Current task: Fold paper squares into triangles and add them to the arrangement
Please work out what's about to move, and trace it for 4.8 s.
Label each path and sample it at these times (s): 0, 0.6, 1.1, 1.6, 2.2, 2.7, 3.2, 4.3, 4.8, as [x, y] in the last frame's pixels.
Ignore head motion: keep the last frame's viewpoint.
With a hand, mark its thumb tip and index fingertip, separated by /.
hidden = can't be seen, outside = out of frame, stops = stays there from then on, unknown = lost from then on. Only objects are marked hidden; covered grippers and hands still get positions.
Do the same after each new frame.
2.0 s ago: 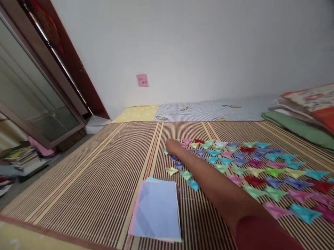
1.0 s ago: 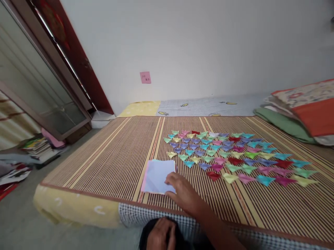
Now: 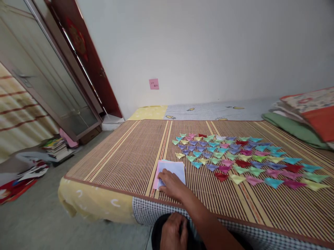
lavender paper square: [173, 173] [172, 176] [186, 170] [200, 150] [197, 150] [193, 142] [191, 142] stops
left hand: [183, 220]/[187, 228] [185, 221]/[189, 229] [185, 182]/[188, 183] [198, 148]/[198, 149] [188, 148]/[186, 153] [181, 145]/[179, 148] [190, 145]/[185, 146] [189, 146]/[190, 153] [193, 147]/[192, 148]
right hand: [161, 188]/[159, 183] [177, 170]/[174, 169] [191, 189]/[182, 191] [212, 144]/[209, 149] [208, 147]/[209, 152] [205, 145]/[207, 149] [201, 146]/[206, 149] [201, 150]/[198, 152] [198, 149]/[199, 146]

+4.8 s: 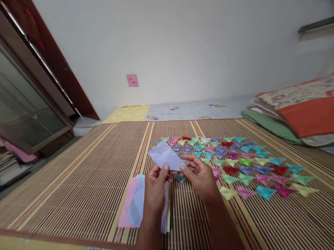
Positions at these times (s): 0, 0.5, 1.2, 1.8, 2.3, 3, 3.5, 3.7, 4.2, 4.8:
lavender paper square: [166, 157] [177, 161] [171, 172] [172, 162] [171, 163] [177, 167] [183, 174] [183, 174] [178, 168] [169, 169]
left hand: [171, 164]/[172, 163] [175, 166]/[173, 169] [164, 164]/[154, 156] [174, 166]/[172, 166] [173, 166]/[172, 167] [176, 166]/[173, 169] [180, 168]/[179, 175] [180, 169]/[178, 175] [172, 163]/[171, 159] [175, 171]/[173, 159]
right hand: [179, 165]/[180, 159] [182, 166]/[186, 171] [183, 178]/[171, 169] [180, 166]/[183, 172] [188, 162]/[189, 160] [179, 166]/[181, 172] [186, 161]/[187, 166] [187, 162]/[188, 165] [182, 165]/[184, 176] [178, 168]/[171, 167]

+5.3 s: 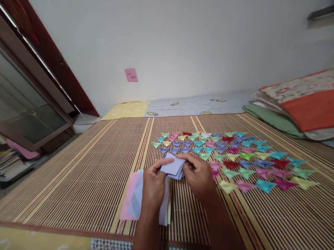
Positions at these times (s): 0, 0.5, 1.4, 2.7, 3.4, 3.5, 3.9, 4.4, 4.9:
lavender paper square: [174, 167] [177, 164] [184, 179] [171, 171] [171, 170] [171, 170] [170, 171] [172, 174] [173, 175]
left hand: [172, 167]/[173, 160] [180, 173]/[171, 148] [181, 174]/[187, 170] [162, 159]/[170, 164] [175, 177]/[173, 163] [175, 176]/[172, 162] [172, 170]/[170, 168] [173, 168]/[174, 171] [179, 172]/[172, 175]
right hand: [184, 162]/[175, 158] [182, 158]/[183, 162] [181, 159]/[182, 165] [176, 175]/[174, 166] [179, 164]/[177, 165] [179, 164]/[176, 164] [176, 171]/[174, 168] [177, 166]/[179, 170] [177, 168]/[181, 173]

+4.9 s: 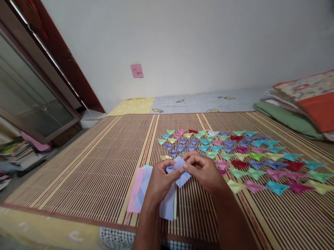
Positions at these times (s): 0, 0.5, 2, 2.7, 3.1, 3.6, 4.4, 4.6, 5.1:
left hand: [186, 168]/[179, 172] [182, 165]/[179, 172] [184, 168]/[180, 175] [182, 162]/[174, 167] [181, 162]/[171, 167] [180, 161]/[170, 155] [178, 162]/[174, 156] [178, 160]/[176, 165] [181, 163]/[179, 164]
right hand: [184, 164]/[188, 170] [185, 166]/[187, 164] [184, 167]/[190, 172] [183, 162]/[190, 170] [183, 161]/[190, 170] [182, 161]/[188, 168] [181, 160]/[182, 165] [183, 158]/[186, 164] [183, 159]/[186, 165]

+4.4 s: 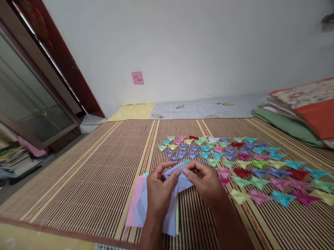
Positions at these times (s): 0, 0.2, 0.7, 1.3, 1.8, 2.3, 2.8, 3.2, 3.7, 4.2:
lavender paper square: [181, 176] [181, 176] [181, 177] [176, 175] [175, 174] [180, 176] [182, 188] [172, 161] [183, 168] [181, 173]
left hand: [180, 170]/[176, 164] [180, 168]/[178, 173] [183, 172]/[181, 173] [180, 171]/[177, 174] [178, 170]/[175, 175] [176, 170]/[171, 179] [182, 183]/[174, 186] [169, 166]/[165, 171] [185, 176]/[182, 176] [185, 174]/[176, 176]
right hand: [183, 169]/[184, 174] [186, 166]/[188, 173] [185, 168]/[188, 174] [178, 172]/[183, 179] [185, 167]/[185, 171] [183, 170]/[187, 178] [180, 179]/[187, 185] [188, 163]/[185, 160] [181, 171]/[180, 169] [182, 175]/[187, 183]

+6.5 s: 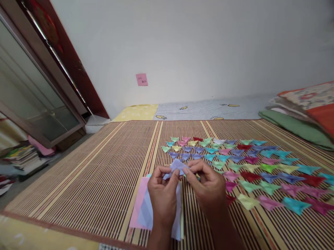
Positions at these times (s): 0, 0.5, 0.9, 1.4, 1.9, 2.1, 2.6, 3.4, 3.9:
lavender paper square: [177, 168] [177, 169] [174, 168] [182, 173] [189, 172] [191, 172] [191, 173] [189, 172] [181, 174]
left hand: [179, 170]/[172, 175] [178, 169]/[171, 173] [172, 166]/[164, 170] [189, 172]/[179, 165] [186, 175]/[179, 170] [185, 175]/[180, 175] [180, 173]/[181, 177] [180, 167]/[185, 181] [194, 178]/[189, 181]
right hand: [186, 168]/[190, 176] [186, 168]/[190, 174] [188, 166]/[190, 164] [187, 166]/[188, 174] [192, 163]/[195, 172] [193, 162]/[195, 171] [193, 164]/[195, 171] [191, 164]/[193, 173] [184, 167]/[186, 174]

